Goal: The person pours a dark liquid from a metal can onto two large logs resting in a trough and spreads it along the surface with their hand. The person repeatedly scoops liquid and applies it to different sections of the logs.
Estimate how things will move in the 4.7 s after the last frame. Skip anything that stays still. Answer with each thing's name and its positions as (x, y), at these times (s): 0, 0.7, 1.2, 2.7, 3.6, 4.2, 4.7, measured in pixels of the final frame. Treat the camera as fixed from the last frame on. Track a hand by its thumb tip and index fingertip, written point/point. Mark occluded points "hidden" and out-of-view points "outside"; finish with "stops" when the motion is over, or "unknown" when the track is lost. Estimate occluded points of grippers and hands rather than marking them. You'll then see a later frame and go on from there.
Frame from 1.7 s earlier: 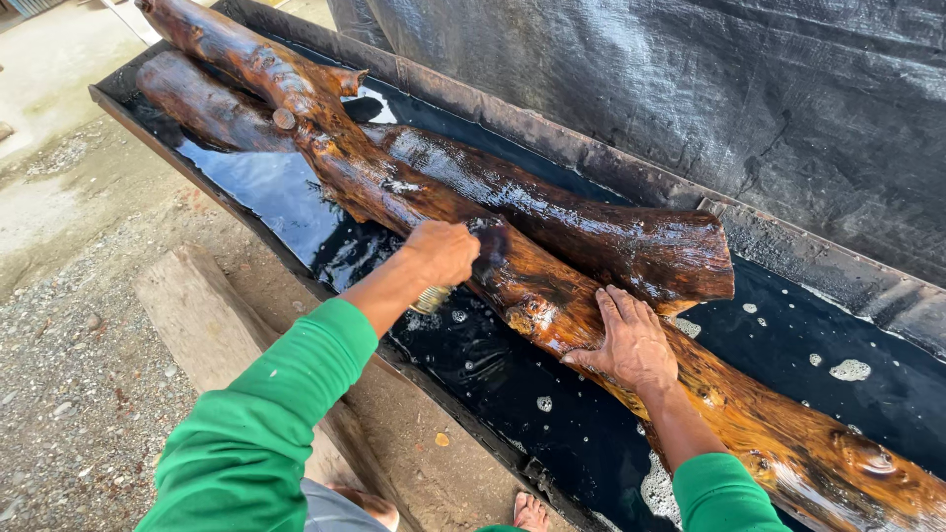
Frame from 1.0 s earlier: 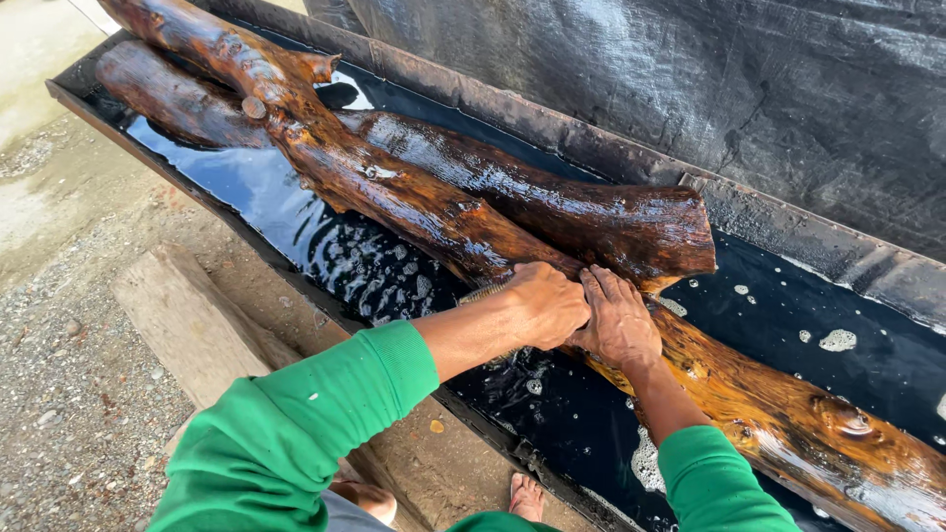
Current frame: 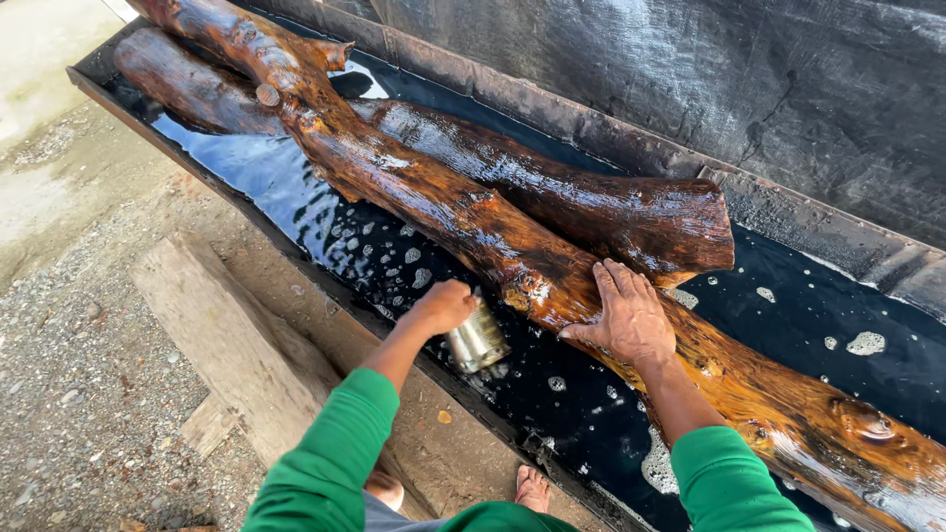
ribbed metal can: (476, 338) (499, 358) (469, 344) (314, 226) (292, 171) (299, 171) (276, 152)
left hand: (484, 298)/(473, 307) (501, 319)/(484, 331) (462, 335)/(459, 336) (310, 222)/(310, 221) (307, 158)/(299, 158) (319, 152)/(311, 152) (300, 134)/(295, 134)
right hand: (564, 336)/(601, 262) (560, 336)/(594, 261) (558, 331)/(594, 259) (538, 262)/(590, 238) (376, 188)/(413, 144) (368, 182)/(403, 136) (365, 181)/(408, 140)

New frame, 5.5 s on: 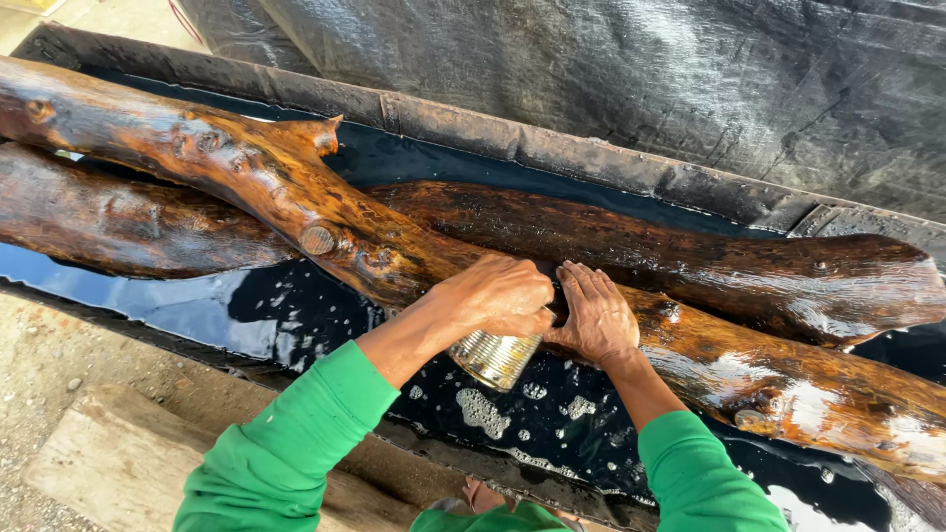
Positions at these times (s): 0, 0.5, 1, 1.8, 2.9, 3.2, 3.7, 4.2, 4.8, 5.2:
ribbed metal can: (497, 352) (426, 322) (461, 387) (489, 397) (385, 307) (410, 299) (510, 264) (652, 253) (493, 222) (436, 315)
left hand: (534, 319)/(508, 316) (455, 274)/(430, 280) (437, 355)/(428, 373) (477, 370)/(471, 377) (375, 263)/(367, 272) (416, 258)/(401, 265) (534, 227)/(509, 235) (693, 201)/(677, 211) (497, 165)/(493, 178) (398, 296)/(407, 303)

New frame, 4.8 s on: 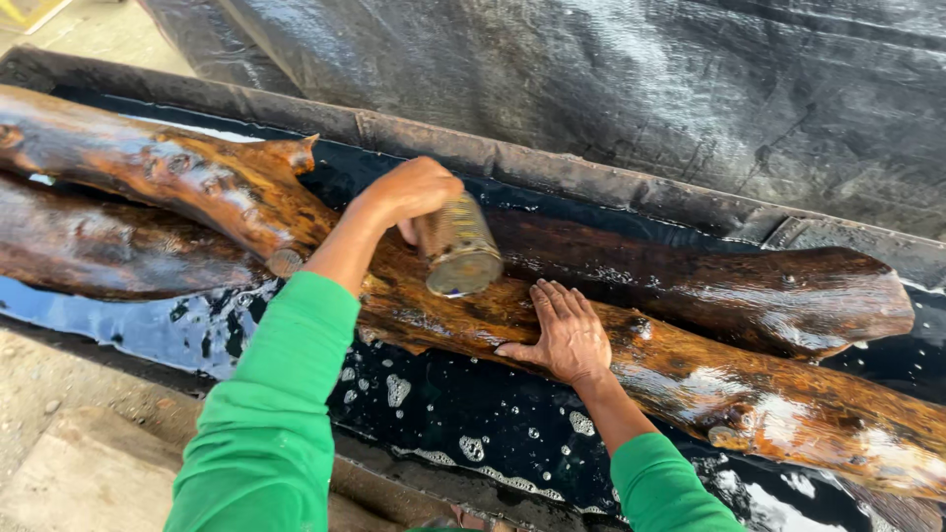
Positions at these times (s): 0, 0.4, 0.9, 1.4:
ribbed metal can: (457, 244) (402, 338) (497, 431) (484, 425)
left hand: (458, 188)/(456, 200) (362, 320)/(372, 326) (475, 397)/(473, 416) (468, 403)/(456, 417)

